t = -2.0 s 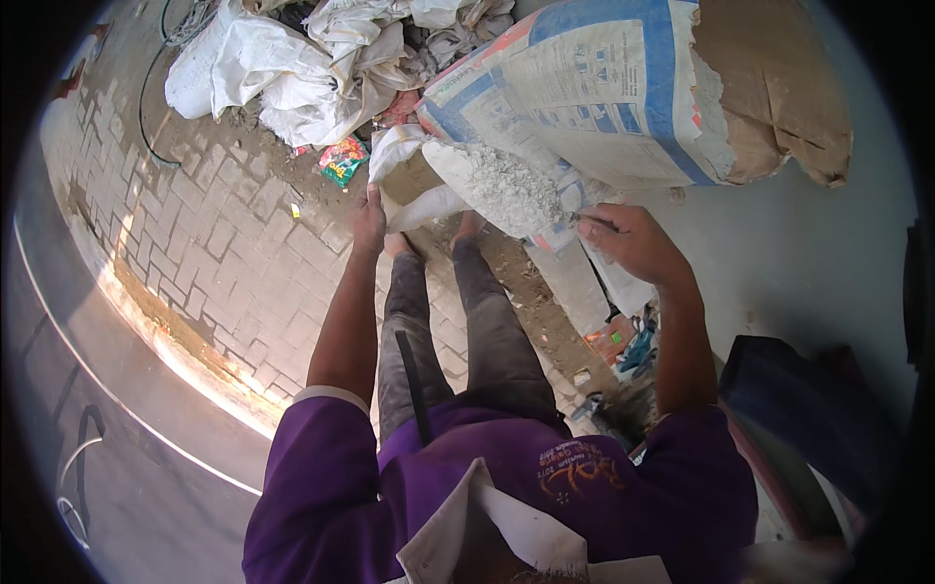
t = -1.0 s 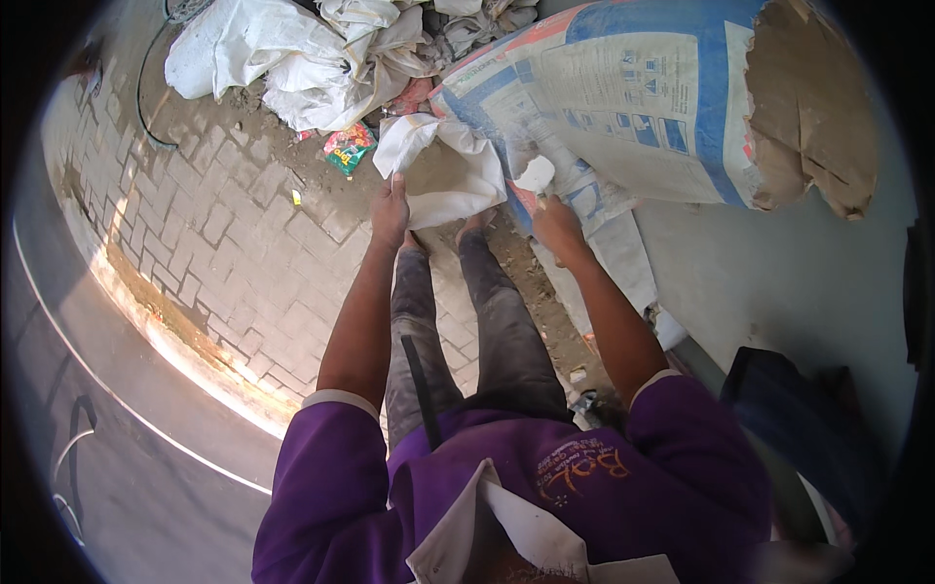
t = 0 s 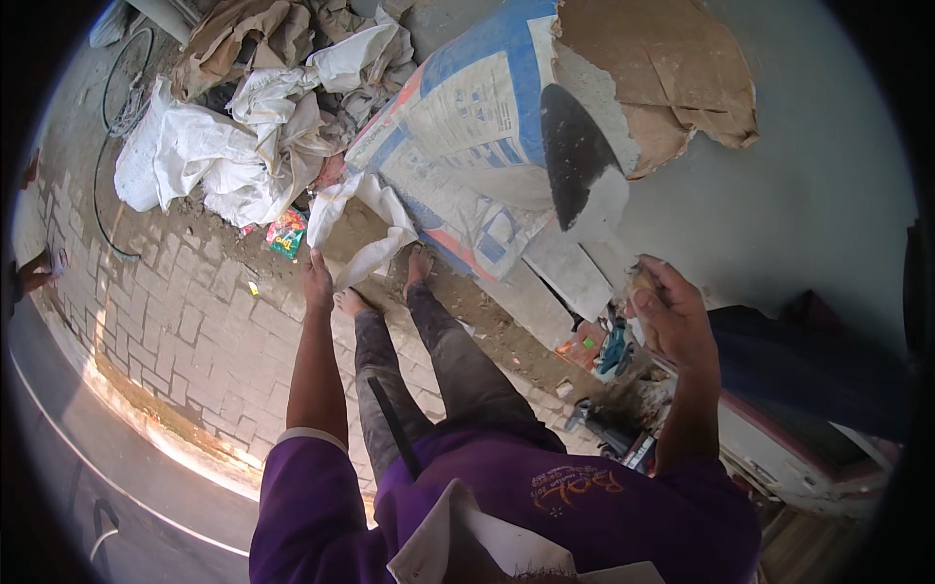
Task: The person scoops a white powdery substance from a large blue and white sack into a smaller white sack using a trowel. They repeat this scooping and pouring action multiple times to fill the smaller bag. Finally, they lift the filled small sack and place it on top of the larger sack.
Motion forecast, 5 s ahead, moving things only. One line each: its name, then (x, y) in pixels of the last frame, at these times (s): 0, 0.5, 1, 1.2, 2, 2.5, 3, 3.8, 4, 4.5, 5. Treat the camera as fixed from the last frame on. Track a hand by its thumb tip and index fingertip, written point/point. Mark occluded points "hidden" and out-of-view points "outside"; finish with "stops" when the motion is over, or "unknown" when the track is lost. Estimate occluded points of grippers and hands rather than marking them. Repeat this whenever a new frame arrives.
metal trowel with wooden handle: (589, 182) (600, 64) (586, 79) (571, 88) (550, 114) (563, 96) (619, 106) (572, 184) (462, 240) (366, 228) (400, 230)
left hand: (313, 249)/(322, 248) (308, 259)/(316, 260) (315, 258)/(324, 263) (316, 256)/(328, 262) (313, 261)/(324, 268) (318, 256)/(325, 263) (311, 259)/(313, 260) (312, 252)/(321, 256) (310, 252)/(322, 255) (310, 248)/(324, 247) (321, 259)/(330, 258)
right hand: (637, 293)/(632, 265) (632, 115)/(631, 113) (610, 113)/(616, 111) (585, 100)/(591, 103) (551, 114)/(561, 131) (584, 105)/(591, 125) (656, 139)/(658, 162) (638, 221)/(627, 229) (527, 255)/(528, 255) (386, 250)/(393, 245) (415, 242)/(425, 242)

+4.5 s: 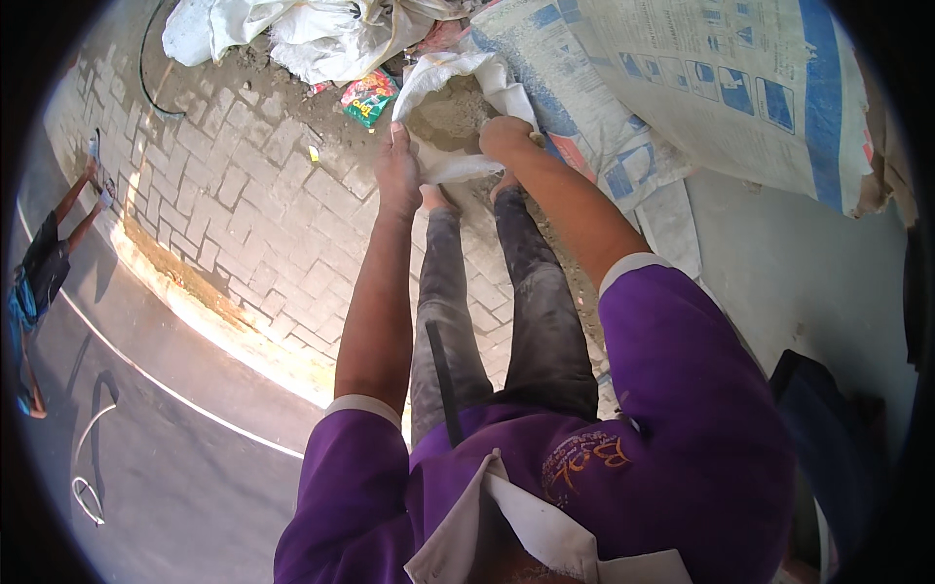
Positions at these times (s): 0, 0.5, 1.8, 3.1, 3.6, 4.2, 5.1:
metal trowel with wooden handle: (467, 114) (512, 125) (796, 101) (785, 80) (824, 94) (859, 143) (507, 143)
small white woven sack: (456, 117) (466, 124) (458, 127) (460, 124) (460, 124) (463, 123) (437, 123)
left hand: (394, 123)/(412, 125) (405, 139)/(416, 140) (387, 133)/(399, 138) (391, 132)/(397, 137) (393, 132)/(395, 139) (399, 127)/(398, 133) (390, 133)/(405, 137)
right hand: (488, 145)/(497, 141) (529, 145)/(539, 148) (807, 134)/(805, 134) (804, 111)/(802, 133) (850, 157)/(836, 162) (881, 217)/(865, 226) (572, 167)/(577, 164)

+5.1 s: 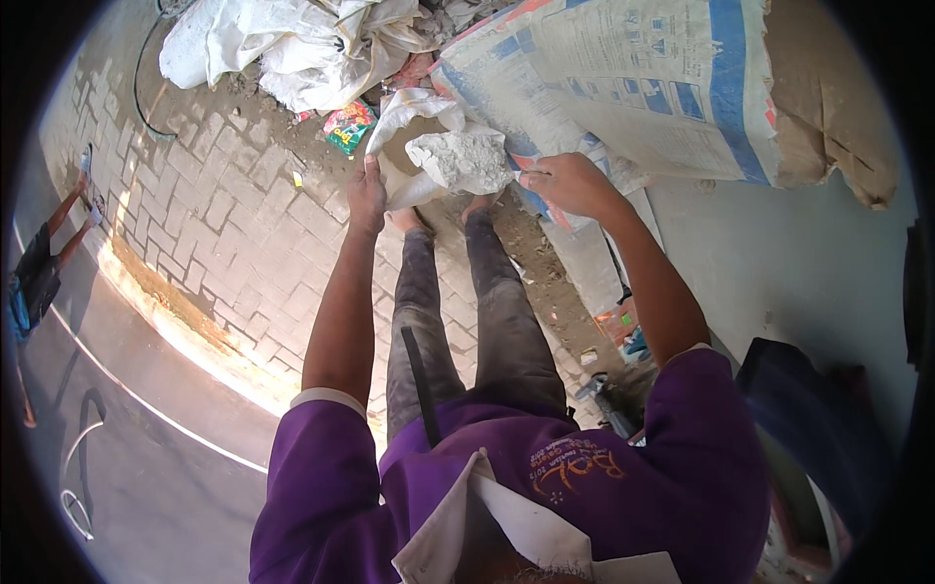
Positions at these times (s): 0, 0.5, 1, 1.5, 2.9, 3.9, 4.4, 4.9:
metal trowel with wooden handle: (472, 162) (472, 152) (659, 213) (795, 130) (735, 136) (723, 125) (717, 114) (728, 98)
small white woven sack: (412, 146) (432, 148) stops
right hand: (529, 180)/(535, 178) (477, 173)/(482, 173) (714, 319)/(710, 281) (817, 190)/(814, 186) (746, 140)/(758, 152) (737, 133)/(745, 140) (742, 130)/(746, 138) (768, 133)/(767, 145)

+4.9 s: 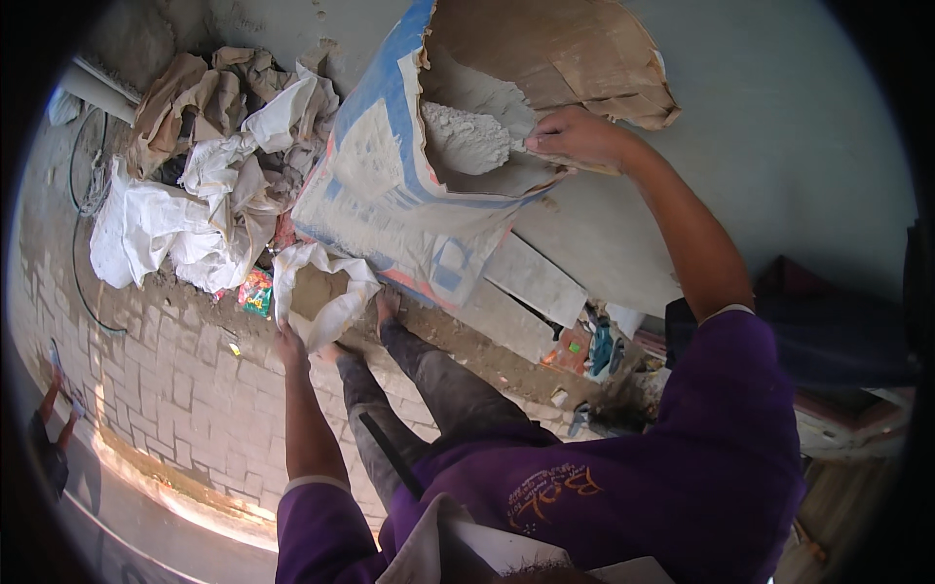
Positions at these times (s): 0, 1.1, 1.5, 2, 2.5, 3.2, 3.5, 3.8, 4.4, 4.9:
metal trowel with wooden handle: (482, 142) (530, 128) (412, 268) (324, 301) (336, 277) (552, 96) (510, 91) (507, 70) (499, 86) (472, 127)
small white woven sack: (321, 293) (318, 292) (318, 295) (303, 300) (312, 294) stops
right hand: (529, 144)/(543, 151) (607, 175)/(604, 189) (495, 286)/(494, 281) (354, 299)/(362, 291) (346, 297)/(351, 294) (615, 164)/(618, 150) (550, 131)/(548, 130) (548, 110)/(548, 107) (539, 121)/(538, 120) (477, 133)/(493, 135)

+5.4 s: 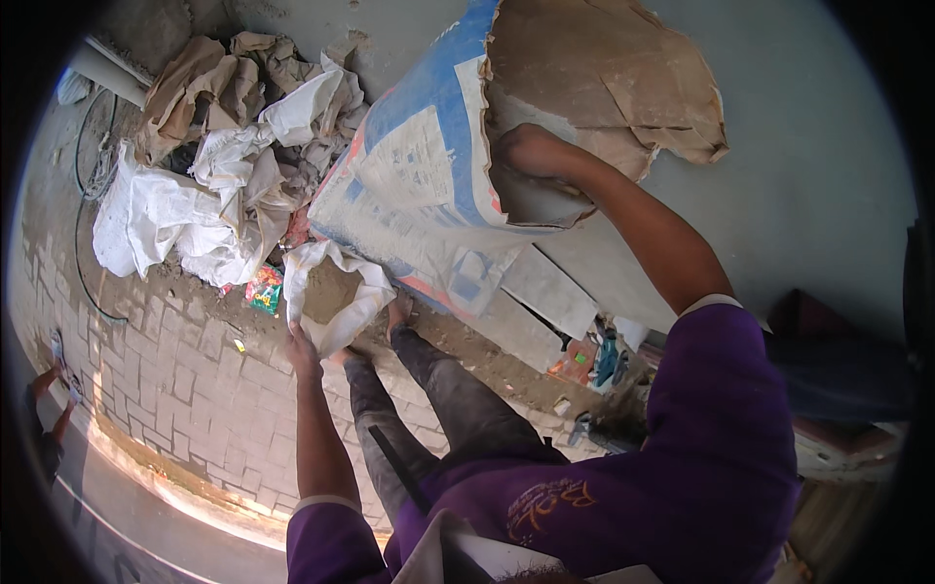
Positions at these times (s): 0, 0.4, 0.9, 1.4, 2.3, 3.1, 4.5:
metal trowel with wooden handle: (498, 149) (498, 142) (550, 120) (577, 132) (525, 223) (347, 294) (520, 155)
small white woven sack: (335, 295) (332, 298) (334, 295) (335, 296) (332, 294) (317, 304) (328, 305)
right hand: (497, 152)/(508, 164) (516, 149)/(538, 171) (588, 145)/(598, 165) (618, 161)/(621, 179) (594, 269)/(592, 283) (367, 307)/(374, 303) (545, 167)/(546, 167)

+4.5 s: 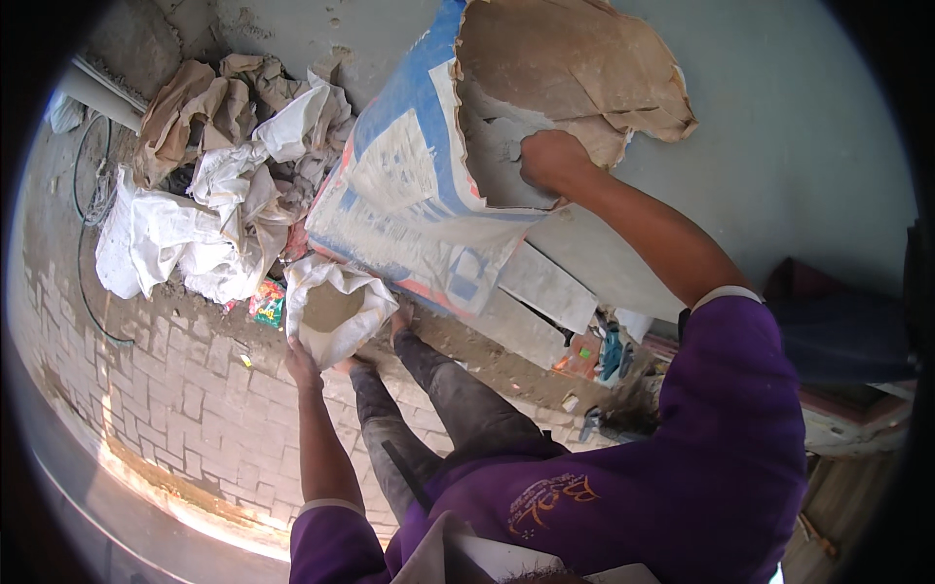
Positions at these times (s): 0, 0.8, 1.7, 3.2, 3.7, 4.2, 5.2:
metal trowel with wooden handle: (510, 150) (481, 151) (525, 120) (450, 265) (344, 309) (344, 289) (544, 95)
right hand: (534, 160)/(537, 161) (482, 159)/(491, 164) (562, 144)/(572, 159) (521, 294)/(522, 294) (377, 307)/(385, 301) (362, 285)/(368, 283) (577, 124)/(578, 126)

